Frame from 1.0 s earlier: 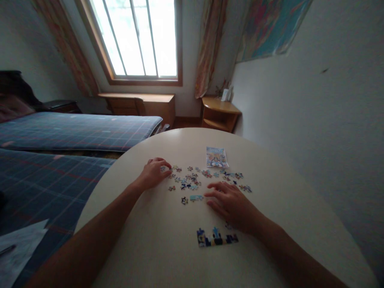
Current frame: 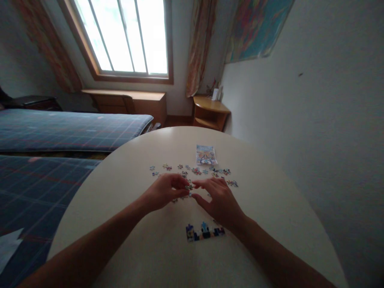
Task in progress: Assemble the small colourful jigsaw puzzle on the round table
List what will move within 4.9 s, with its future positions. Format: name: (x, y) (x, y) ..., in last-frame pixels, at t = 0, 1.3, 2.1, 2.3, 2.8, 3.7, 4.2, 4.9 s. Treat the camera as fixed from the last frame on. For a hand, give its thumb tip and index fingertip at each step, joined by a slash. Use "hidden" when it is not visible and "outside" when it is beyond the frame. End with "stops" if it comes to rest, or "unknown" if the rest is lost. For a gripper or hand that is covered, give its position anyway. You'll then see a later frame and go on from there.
greenish multicoloured jigsaw piece: (190, 186) (183, 206) stops
left hand: (189, 193)/(189, 189) (173, 195)/(172, 190) (165, 178)/(165, 176) (169, 177)/(169, 175) (161, 175)/(160, 176) (149, 168)/(149, 169) (149, 167)/(150, 166) (165, 179)/(167, 175)
right hand: (193, 195)/(192, 185) (187, 207)/(185, 206) (193, 206)/(188, 200) (193, 207)/(188, 202) (200, 197)/(197, 194) stops

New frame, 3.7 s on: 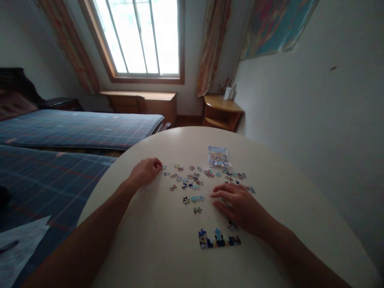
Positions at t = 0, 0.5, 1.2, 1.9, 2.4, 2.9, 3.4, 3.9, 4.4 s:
pale patterned jigsaw piece: (179, 179) (179, 179) (179, 179) (179, 182) (191, 193) (194, 205) (195, 206) stops
left hand: (161, 168)/(161, 168) (161, 167)/(162, 166) (177, 180)/(179, 176) (179, 182)/(179, 180) (189, 193)/(190, 196) (191, 202)/(190, 205) (192, 204)/(191, 205) (193, 206)/(192, 206) (194, 208)/(195, 206)
right hand: (215, 202)/(211, 198) (215, 203)/(210, 200) (215, 203)/(211, 200) (204, 214)/(197, 208) (205, 215)/(198, 212) (204, 217)/(198, 212) (203, 218)/(197, 213) (202, 215)/(201, 215) (202, 218)/(203, 218)

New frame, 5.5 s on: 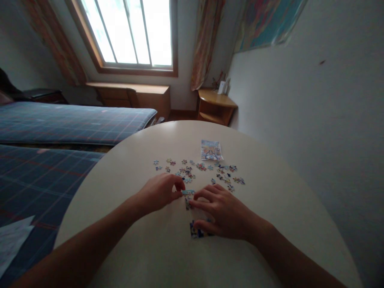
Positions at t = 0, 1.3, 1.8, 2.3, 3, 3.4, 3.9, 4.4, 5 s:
left hand: (181, 194)/(182, 192) (183, 192)/(181, 192) (183, 191)/(183, 191) (182, 182)/(181, 181) (180, 173)/(179, 173) (181, 174)/(181, 166) (178, 167)/(176, 163) stops
right hand: (193, 226)/(188, 205) (194, 241)/(187, 211) (196, 244)/(188, 212) (236, 172)/(234, 172) (242, 183)/(241, 179) (243, 174)/(239, 172) (244, 170)/(239, 167) (244, 174)/(244, 173) (243, 177)/(242, 176)

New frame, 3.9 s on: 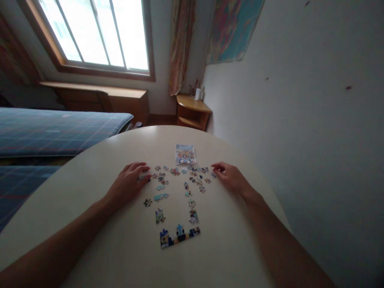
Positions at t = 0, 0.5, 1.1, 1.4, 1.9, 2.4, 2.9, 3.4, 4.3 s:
left hand: (150, 174)/(149, 170) (150, 176)/(150, 171) (150, 175)/(150, 170) (151, 175)/(153, 169) (152, 178)/(160, 174) (153, 182)/(166, 167) (148, 175)/(156, 165) (144, 175)/(151, 166) (142, 172)/(150, 167)
right hand: (214, 171)/(211, 168) (215, 174)/(215, 174) (214, 177)/(213, 176) (214, 177)/(214, 176) (185, 183)/(182, 172) (178, 188)/(175, 175) (181, 188)/(177, 173) (175, 185)/(173, 176) (177, 181)/(172, 174)

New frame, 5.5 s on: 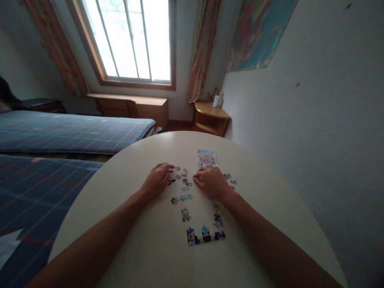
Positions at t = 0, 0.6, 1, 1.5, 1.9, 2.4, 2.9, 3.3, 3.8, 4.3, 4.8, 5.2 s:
blue-grey jigsaw piece: (194, 176) (213, 186) (215, 191) (213, 187) (210, 191) (210, 192) stops
left hand: (168, 172)/(175, 169) (190, 198)/(202, 190) (197, 220)/(216, 204) (199, 216)/(211, 200) (193, 200)/(201, 194) (189, 196)/(189, 200) (205, 230)/(220, 210) (210, 233)/(221, 209) stops
right hand: (194, 178)/(194, 179) (216, 186)/(212, 187) (218, 192)/(216, 193) (217, 186)/(214, 186) (213, 190)/(212, 192) (211, 192)/(209, 192) (213, 193)/(212, 192) (214, 192)/(214, 192) (215, 191)/(215, 193) (213, 192)/(212, 192) stops

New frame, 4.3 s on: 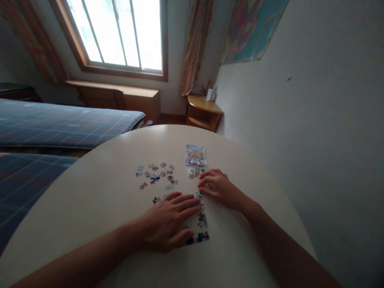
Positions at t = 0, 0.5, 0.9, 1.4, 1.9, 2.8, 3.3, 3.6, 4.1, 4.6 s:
left hand: (192, 235)/(206, 210) (193, 234)/(206, 210) (192, 235)/(206, 210) (193, 234)/(206, 209) (195, 235)/(204, 210) (194, 236)/(205, 211) (152, 171)/(153, 170) (142, 172)/(144, 174) (144, 184)/(143, 183) (152, 180)/(153, 170)
right hand: (199, 190)/(199, 189) (199, 191)/(201, 190) (198, 191)/(200, 190) (198, 190)/(199, 190) (198, 189)/(200, 190) (201, 199)/(201, 192) (200, 198)/(200, 193) (199, 188)/(198, 185) (199, 186)/(196, 186) (196, 192)/(191, 180)

